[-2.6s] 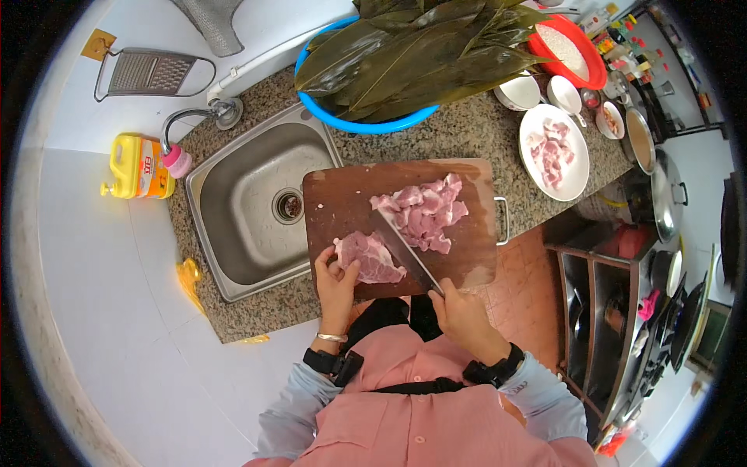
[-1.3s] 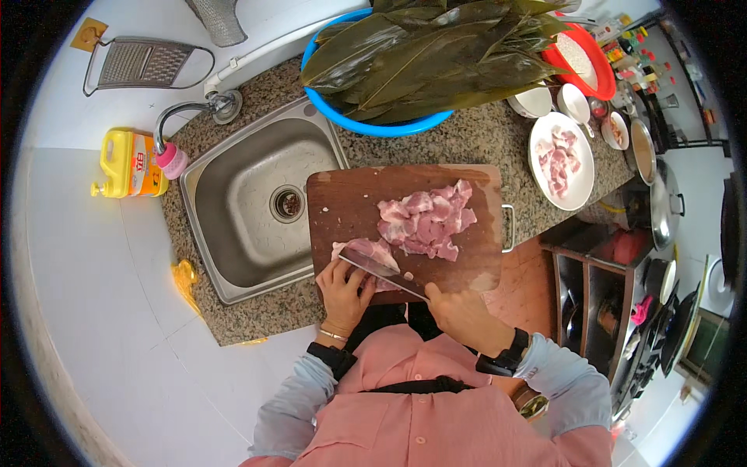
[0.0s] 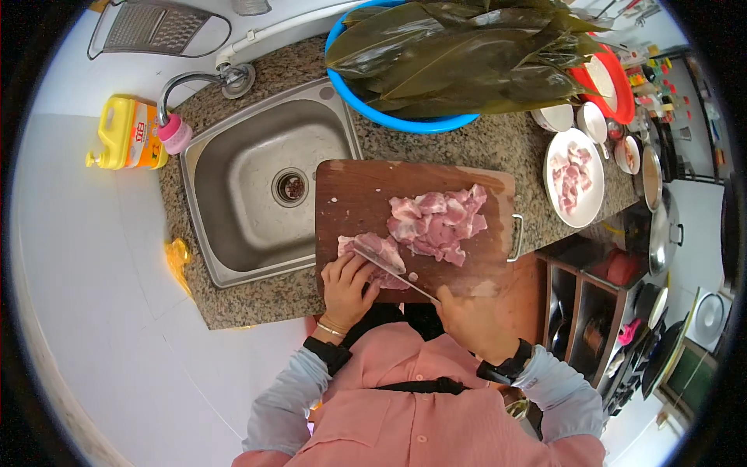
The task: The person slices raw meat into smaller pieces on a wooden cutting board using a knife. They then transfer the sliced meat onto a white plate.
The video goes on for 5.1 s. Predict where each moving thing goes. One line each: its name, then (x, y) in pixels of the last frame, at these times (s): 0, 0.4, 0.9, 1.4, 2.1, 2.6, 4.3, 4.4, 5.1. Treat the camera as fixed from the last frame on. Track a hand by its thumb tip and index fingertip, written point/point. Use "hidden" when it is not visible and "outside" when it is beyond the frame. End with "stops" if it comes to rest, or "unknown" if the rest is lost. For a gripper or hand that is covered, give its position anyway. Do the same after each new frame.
steel cleaver: (389, 270) (378, 266) (383, 269) (395, 268) (383, 267) (387, 260) (425, 226) (426, 226) (405, 269)
pile of cut pork pieces: (438, 223) (438, 223) (438, 223) (438, 223) (438, 223) (438, 223) (451, 211) (452, 211) (437, 217)
left hand: (374, 280)/(371, 265) (376, 283)/(371, 268) (378, 283)/(374, 269) (375, 282)/(373, 266) (373, 282)/(371, 268) (378, 285)/(383, 272) (387, 265)/(368, 255) (389, 264)/(372, 254) (378, 269)/(368, 250)
right hand: (437, 305)/(446, 303) (430, 300)/(438, 297) (434, 304)/(445, 303) (440, 303)/(454, 302) (443, 292)/(451, 290) (454, 282)/(454, 278) (458, 271)/(468, 266) (459, 272)/(468, 267) (447, 302)/(458, 302)

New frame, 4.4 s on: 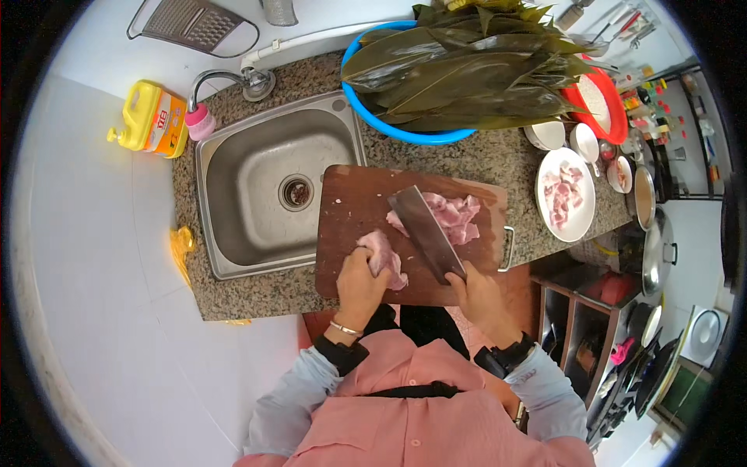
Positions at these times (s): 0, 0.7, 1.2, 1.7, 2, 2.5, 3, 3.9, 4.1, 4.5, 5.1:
steel cleaver: (423, 231) (400, 270) (390, 263) (340, 228) (377, 261) (392, 274) (382, 273) (408, 252) (391, 253) (343, 239) (373, 283)
slab of raw pork: (382, 257) (379, 250) (376, 251) (362, 248) (367, 269) (367, 260) (367, 262) (369, 269) (362, 269) (367, 270) (359, 269)
pile of cut pork pieces: (447, 218) (432, 224) stops
left hand: (385, 267)/(370, 256) (375, 270)/(367, 250) (376, 266)/(370, 252) (374, 265)/(368, 253) (370, 263)/(365, 252) (367, 271)/(360, 255) (367, 275)/(359, 258) (368, 267)/(364, 254) (363, 274)/(358, 260) (368, 279)/(364, 261) (365, 287)/(356, 272)
right hand: (451, 276)/(461, 272) (439, 304)/(450, 305) (443, 300)/(445, 298) (394, 267)/(396, 263) (427, 289)/(431, 286) (436, 305)/(447, 305) (434, 305)/(437, 303) (438, 289)/(449, 290) (428, 292)/(439, 293) (393, 274)/(398, 270) (420, 312)/(432, 312)

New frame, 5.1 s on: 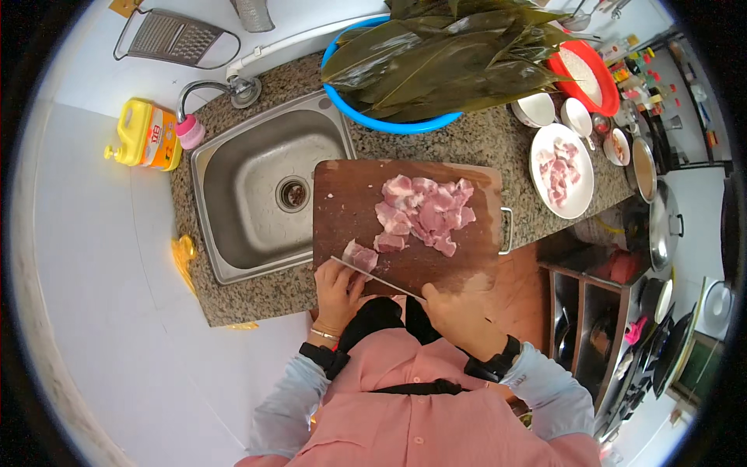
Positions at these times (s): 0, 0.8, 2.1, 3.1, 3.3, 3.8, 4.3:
steel cleaver: (371, 276) (325, 251) (316, 241) (367, 286) (360, 286) (303, 252) (405, 251)
slab of raw pork: (357, 263) (355, 262) (357, 272) (353, 273) (351, 275) (341, 265) (346, 275)
right hand: (421, 302)/(433, 300) (380, 279)/(385, 273) (367, 267)/(377, 261) (412, 320)/(417, 305) (409, 317)/(415, 307) (357, 283)/(358, 272) (432, 296)/(446, 296)

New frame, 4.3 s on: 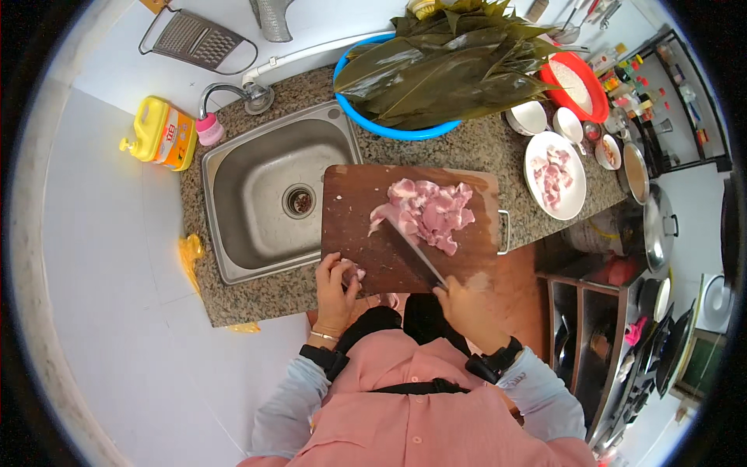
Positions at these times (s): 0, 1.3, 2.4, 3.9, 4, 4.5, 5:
steel cleaver: (409, 251) (478, 251) (479, 250) (484, 245) (483, 244) (477, 248) (484, 245)
left hand: (357, 278)/(347, 264) (411, 228)/(417, 215) (528, 195)/(523, 192) (524, 183)/(524, 179) (526, 186)/(526, 181) (540, 177)/(538, 175) (540, 162)/(541, 161)
right hand: (435, 293)/(448, 293) (492, 294)/(499, 294) (494, 286)/(497, 276) (499, 285)/(506, 280) (498, 286)/(503, 282) (492, 286)/(495, 270) (498, 285)/(504, 281)

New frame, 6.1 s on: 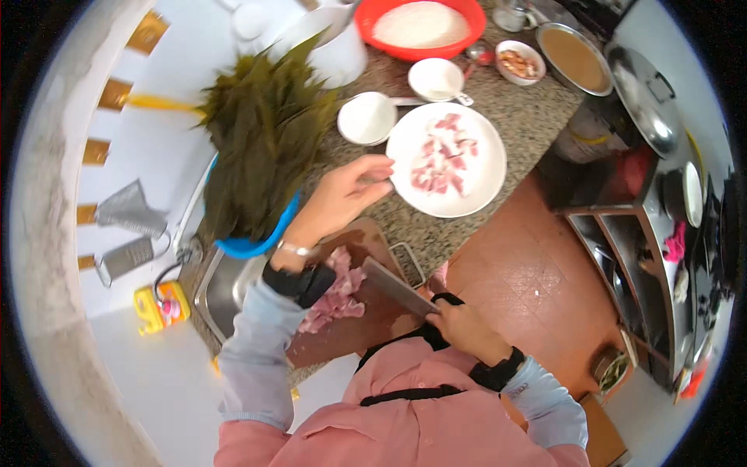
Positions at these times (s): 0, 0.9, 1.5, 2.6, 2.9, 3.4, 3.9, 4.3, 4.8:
steel cleaver: (394, 287) (414, 276) stops
lean pork slice: hidden (286, 345) (286, 345) (298, 340) (279, 357) (264, 350) stops
marbled pork slice: hidden hidden hidden hidden (310, 313) (310, 313) (314, 329) (291, 342) (301, 335)
left hand: (385, 188)/(389, 166) (288, 323)/(280, 312) (277, 327)/(274, 305) (333, 328)/(323, 313) (305, 343)/(302, 333) (307, 333)/(284, 316) (316, 335)/(316, 321) (294, 348)/(292, 321) (293, 331)/(294, 317)
right hand: (432, 318)/(440, 308) (441, 310)/(452, 302) stops

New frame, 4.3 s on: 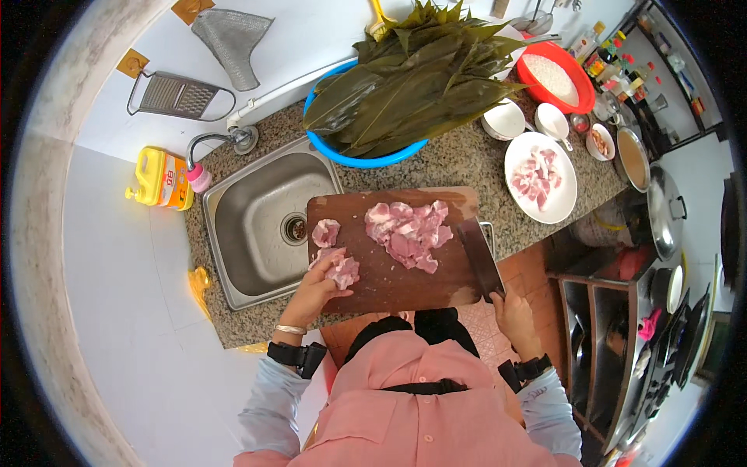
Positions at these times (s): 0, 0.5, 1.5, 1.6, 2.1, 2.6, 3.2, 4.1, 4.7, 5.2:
marbled pork slice: (343, 272) (355, 269) (356, 272) (359, 270) (352, 271) (350, 270) (350, 270) (350, 270) (350, 270) hidden
fatty pork chunk: hidden hidden hidden hidden (378, 216) (383, 217) (341, 229) (358, 240) (336, 236) (331, 245)
left hand: (338, 281)/(345, 252) (340, 263)/(343, 250) (346, 266)/(343, 255) (357, 274)/(352, 264) (349, 276)/(352, 267) (384, 236)/(379, 205) (348, 233)/(351, 226) (361, 239)/(364, 234) (341, 245)/(339, 230) (378, 264)/(377, 252)

